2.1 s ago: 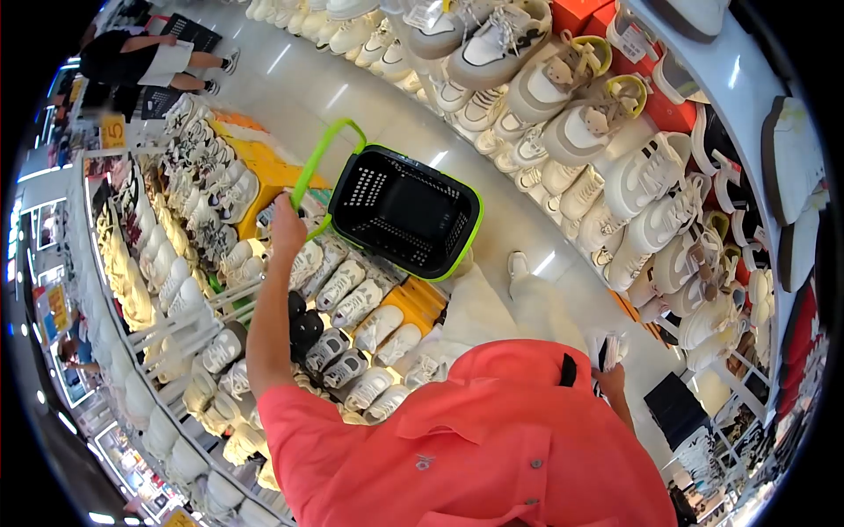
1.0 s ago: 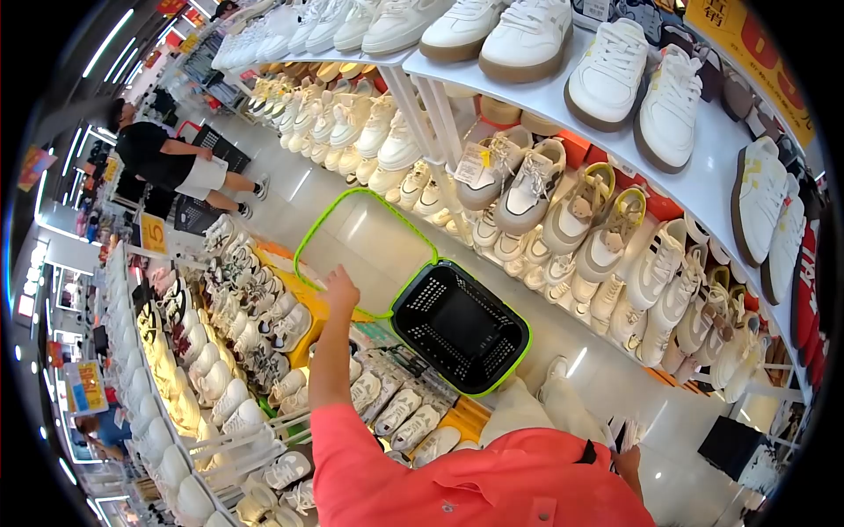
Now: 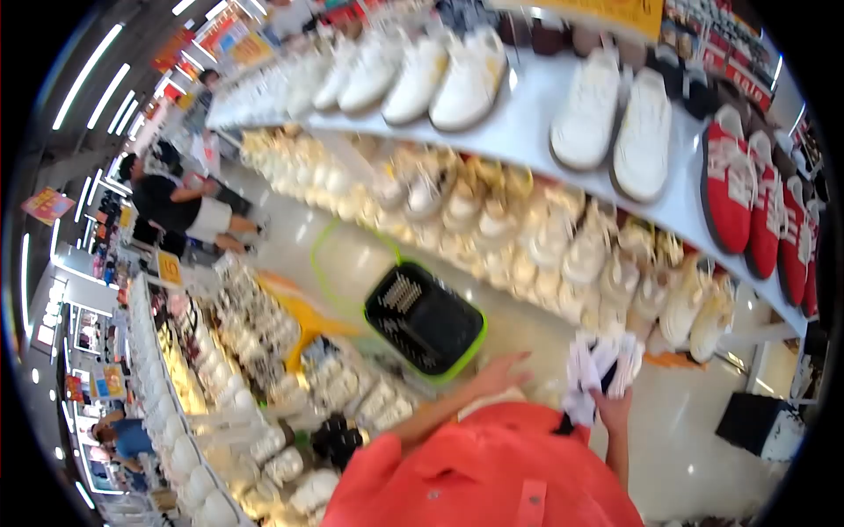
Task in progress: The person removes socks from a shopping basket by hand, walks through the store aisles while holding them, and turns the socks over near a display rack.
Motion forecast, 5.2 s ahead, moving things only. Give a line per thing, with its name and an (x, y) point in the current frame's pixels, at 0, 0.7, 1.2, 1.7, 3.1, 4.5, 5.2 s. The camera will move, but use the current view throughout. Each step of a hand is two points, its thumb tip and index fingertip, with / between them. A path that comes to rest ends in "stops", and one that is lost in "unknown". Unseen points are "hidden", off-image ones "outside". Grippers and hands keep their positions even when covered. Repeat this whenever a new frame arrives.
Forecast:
bundle of mostly white socks: (601, 373) (565, 373) (517, 356) (547, 360) (714, 488) hidden hidden
left hand: (528, 375)/(525, 351) (543, 396)/(537, 369) (470, 370)/(476, 357) (524, 381)/(521, 356) (720, 477)/(726, 480) unknown
right hand: (590, 393)/(614, 376) (566, 389)/(573, 364) (520, 375)/(527, 349) (541, 370)/(583, 331) (709, 493)/(708, 490) unknown

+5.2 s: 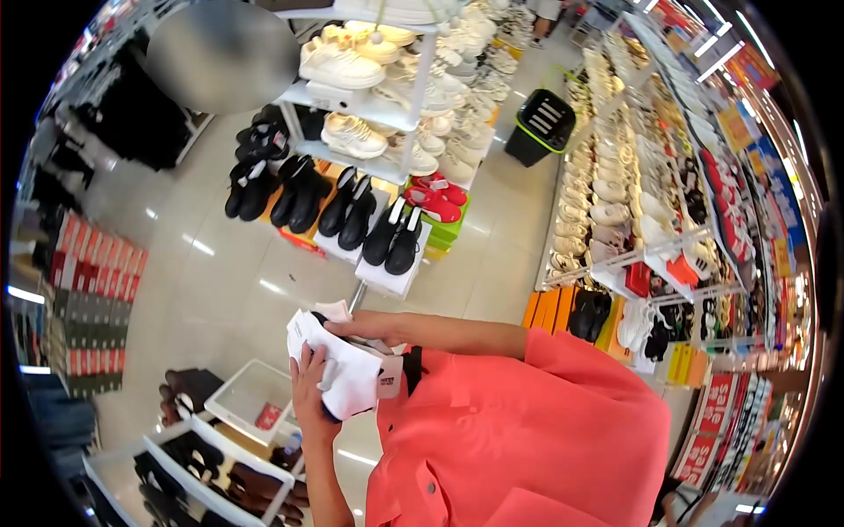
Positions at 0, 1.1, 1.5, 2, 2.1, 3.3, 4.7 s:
bundle of mostly white socks: (343, 364) (196, 248) (172, 234) (203, 211) (205, 209) (203, 262) (237, 237)
navy socks with white lettering: hidden (180, 273) (152, 250) (180, 212) (183, 209) (187, 239) (223, 215)
left hand: (341, 385)/(327, 355) (162, 268)/(173, 264) (141, 248)/(151, 238) (171, 214)/(183, 204) (173, 211)/(185, 201) (177, 240)/(197, 231) (201, 219)/(224, 203)
right hand: (325, 328)/(329, 338) (190, 257)/(193, 254) (167, 243)/(178, 236) (190, 213)/(204, 206) (193, 209)/(207, 204) (194, 253)/(210, 251) (235, 228)/(245, 228)

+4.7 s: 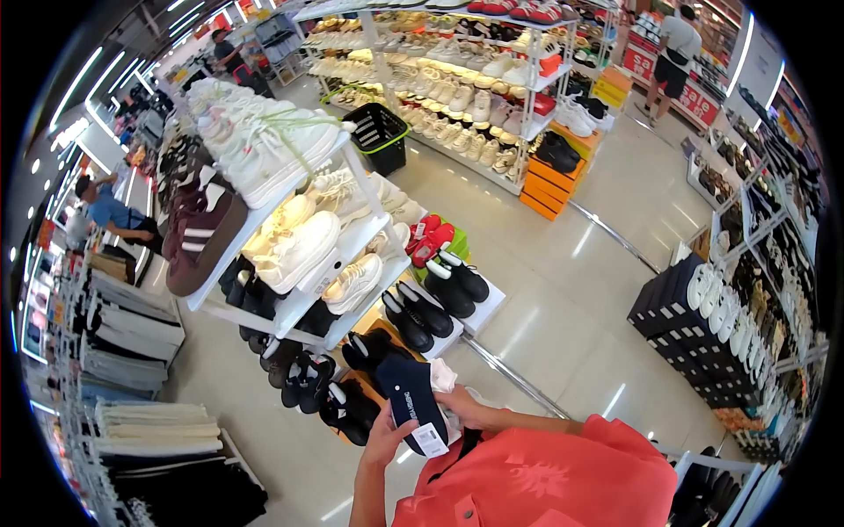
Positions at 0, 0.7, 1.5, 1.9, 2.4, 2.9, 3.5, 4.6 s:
bundle of mostly white socks: (443, 393) (377, 460) (374, 477) (502, 415) (591, 335) (554, 186) (484, 102) (423, 94)
navy socks with white lettering: (413, 403) (357, 472) (359, 488) (490, 424) (607, 323) (564, 174) (491, 92) (425, 89)
left hand: (416, 422)/(404, 395) (351, 483)/(344, 465) (365, 498)/(350, 477) (447, 437)/(432, 420) (504, 360)/(486, 358) (497, 278)/(499, 284) (460, 200)/(458, 206) (348, 107)/(349, 112)
right hand: (429, 395)/(426, 390) (374, 465)/(371, 451) (359, 494)/(361, 472) (495, 429)/(495, 401) (614, 325)/(594, 314) (570, 173)/(547, 178) (496, 91)/(483, 100) (427, 86)/(429, 89)

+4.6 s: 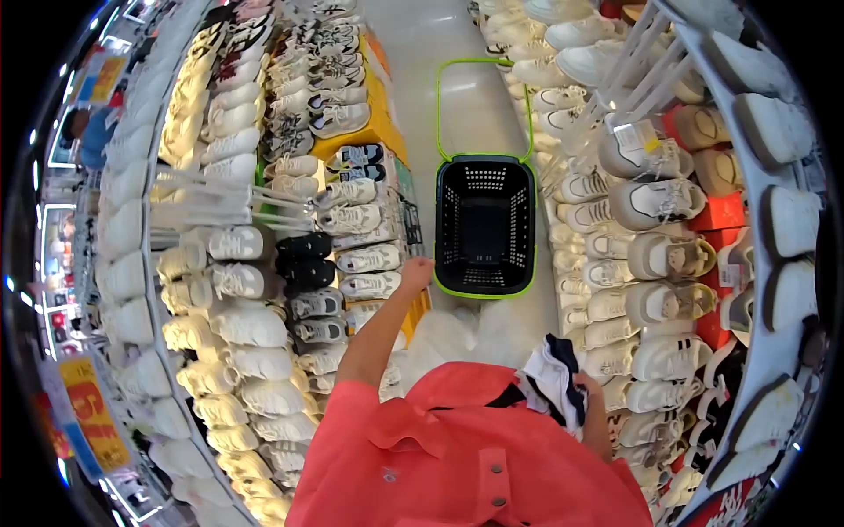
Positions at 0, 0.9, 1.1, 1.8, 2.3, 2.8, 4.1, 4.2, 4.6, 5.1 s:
black shopping basket with green handle: (485, 227) (482, 224) (480, 221) (478, 180) (461, 167) (471, 186) (435, 93) (431, 83) (415, 53) (405, 14)
bundle of mostly white socks: (550, 385) (494, 428) (498, 425) (514, 404) (526, 357) (528, 345) (492, 278) (496, 253) hidden hidden
navy socks with white lettering: (567, 369) hidden hidden (553, 419) hidden hidden hidden hidden hidden hidden
left hand: (432, 263)/(430, 267) (442, 137)/(431, 137) (437, 143)/(431, 140) (415, 127)/(409, 123) (465, 94)/(452, 104) (463, 178)/(456, 171) (428, 93)/(429, 88) (422, 82)/(423, 78) (410, 56)/(412, 54) (396, 19)/(399, 17)
right hand: (571, 377)/(570, 376) (490, 434)/(490, 437) (494, 426)/(496, 430) (509, 400)/(508, 403) (524, 380)/(530, 375) (522, 387)/(532, 373) (476, 267)/(493, 268) (486, 240)/(501, 241) (497, 126)/(510, 130) (462, 67)/(477, 75)

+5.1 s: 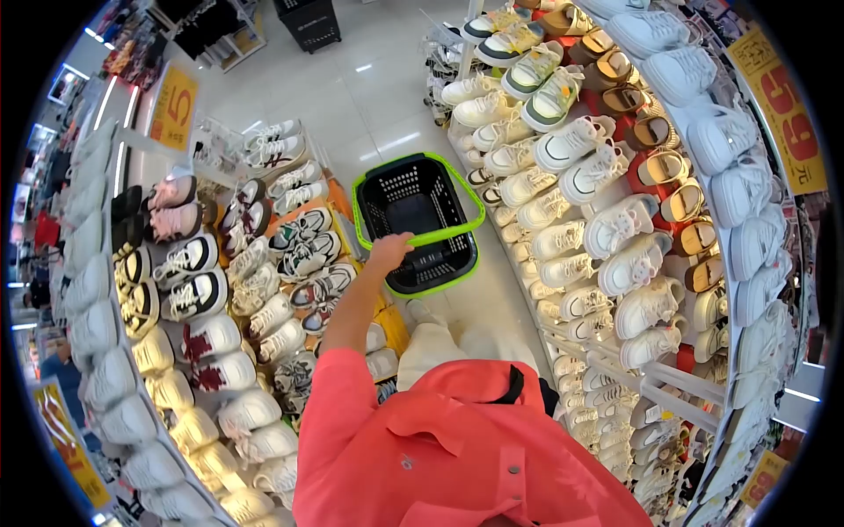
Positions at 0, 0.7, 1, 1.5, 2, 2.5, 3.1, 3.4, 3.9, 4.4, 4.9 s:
black shopping basket with green handle: (415, 224) (374, 109) (352, 79) (303, 59) (287, 78) (289, 93) (310, 55) stops
bundle of mostly white socks: hidden hidden hidden hidden (426, 60) (383, 19) outside outside outside outside outside
navy socks with white lettering: hidden hidden hidden hidden (410, 66) (390, 15) outside outside outside outside outside
left hand: (412, 248)/(410, 236) (363, 115)/(363, 109) (345, 84)/(344, 81) (313, 56)/(310, 56) (294, 73)/(295, 73) (311, 92)/(311, 94) outside outside outside outside outside
right hand: (536, 377)/(542, 368) (474, 207)/(482, 204) (438, 163)/(448, 163) (398, 127)/(413, 132) (404, 62)/(426, 71) (389, 9)/(401, 18) outside outside outside outside outside

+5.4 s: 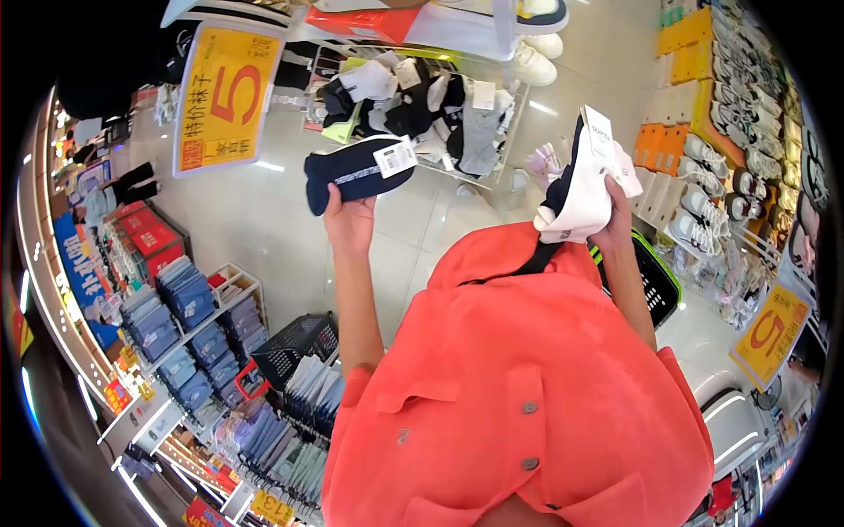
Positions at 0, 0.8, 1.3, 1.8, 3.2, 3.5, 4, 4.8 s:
bundle of mostly white socks: (584, 178) (452, 126) (473, 143) (474, 157) (481, 166) (493, 204) (522, 229) (454, 139)
navy socks with white lettering: (359, 173) (409, 160) (429, 180) (428, 184) (439, 189) (360, 177) (440, 121) hidden
left hand: (329, 183)/(339, 163) (387, 175)/(390, 156) (429, 234)/(443, 215) (426, 228)/(437, 218) (401, 180)/(425, 172) (346, 172)/(358, 161) (436, 121)/(441, 108) (434, 183)/(417, 112)
right hand: (607, 177)/(590, 160) (477, 146)/(453, 133) (495, 169)/(475, 146) (496, 182)/(478, 158) (501, 194)/(489, 174) (507, 206)/(508, 188) (540, 239)/(547, 216) (459, 152)/(480, 131)

